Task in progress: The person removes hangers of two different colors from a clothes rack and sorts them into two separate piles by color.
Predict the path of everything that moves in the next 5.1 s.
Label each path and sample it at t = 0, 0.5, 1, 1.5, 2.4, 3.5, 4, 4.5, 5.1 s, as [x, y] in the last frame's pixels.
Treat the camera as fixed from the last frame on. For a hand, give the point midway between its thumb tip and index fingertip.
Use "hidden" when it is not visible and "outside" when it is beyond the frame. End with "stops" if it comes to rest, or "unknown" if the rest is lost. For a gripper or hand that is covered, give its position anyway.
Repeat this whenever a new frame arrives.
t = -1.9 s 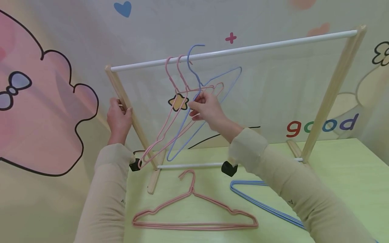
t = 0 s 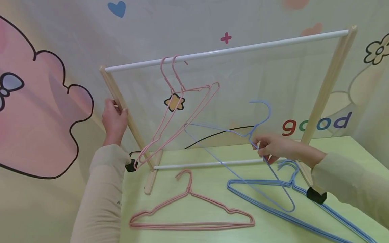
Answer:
blue wire hanger: [245, 153] [229, 176] [218, 191] [241, 189] [281, 189] [293, 202] [293, 202] [288, 204] [288, 204]
right hand: [254, 150] [241, 167] [232, 175] [252, 176] [288, 177] [303, 187] [292, 176] [253, 150] [206, 124]

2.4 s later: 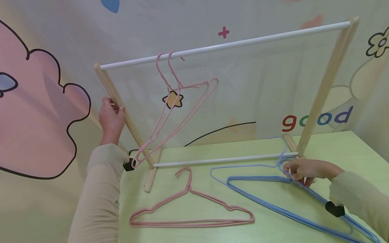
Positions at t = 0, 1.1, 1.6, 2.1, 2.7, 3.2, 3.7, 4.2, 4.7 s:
blue wire hanger: [280, 186] [293, 200] [293, 200] [286, 202] stops
pink wire hanger: [181, 111] [181, 111] [181, 111] [181, 111] [181, 111] [181, 111] [181, 111] [183, 102] [202, 111]
right hand: [288, 174] [304, 184] [293, 173] [253, 147] [204, 122] [187, 109] [176, 103] [175, 96] [195, 105]

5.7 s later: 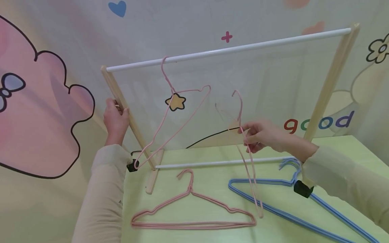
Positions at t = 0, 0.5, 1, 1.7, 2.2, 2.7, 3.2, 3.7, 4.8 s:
pink wire hanger: [243, 150] [237, 166] [216, 188] [195, 205] [188, 208] [191, 205] stops
right hand: [239, 137] [238, 157] [227, 177] [206, 188] [199, 190] [196, 187] [202, 187] [194, 180] [171, 122]

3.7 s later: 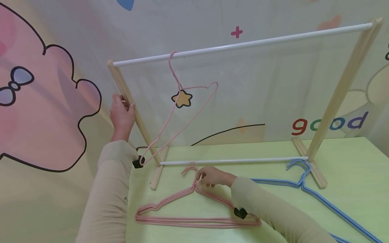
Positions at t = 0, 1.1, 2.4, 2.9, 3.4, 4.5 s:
pink wire hanger: [181, 113] [181, 113] [186, 115] [203, 142] [211, 149] [195, 195]
right hand: [199, 178] [177, 119] [181, 116] [203, 136] [220, 149] [211, 185]

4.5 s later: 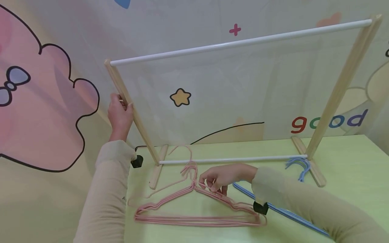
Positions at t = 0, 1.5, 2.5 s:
pink wire hanger: [193, 194] [197, 202] [196, 203]

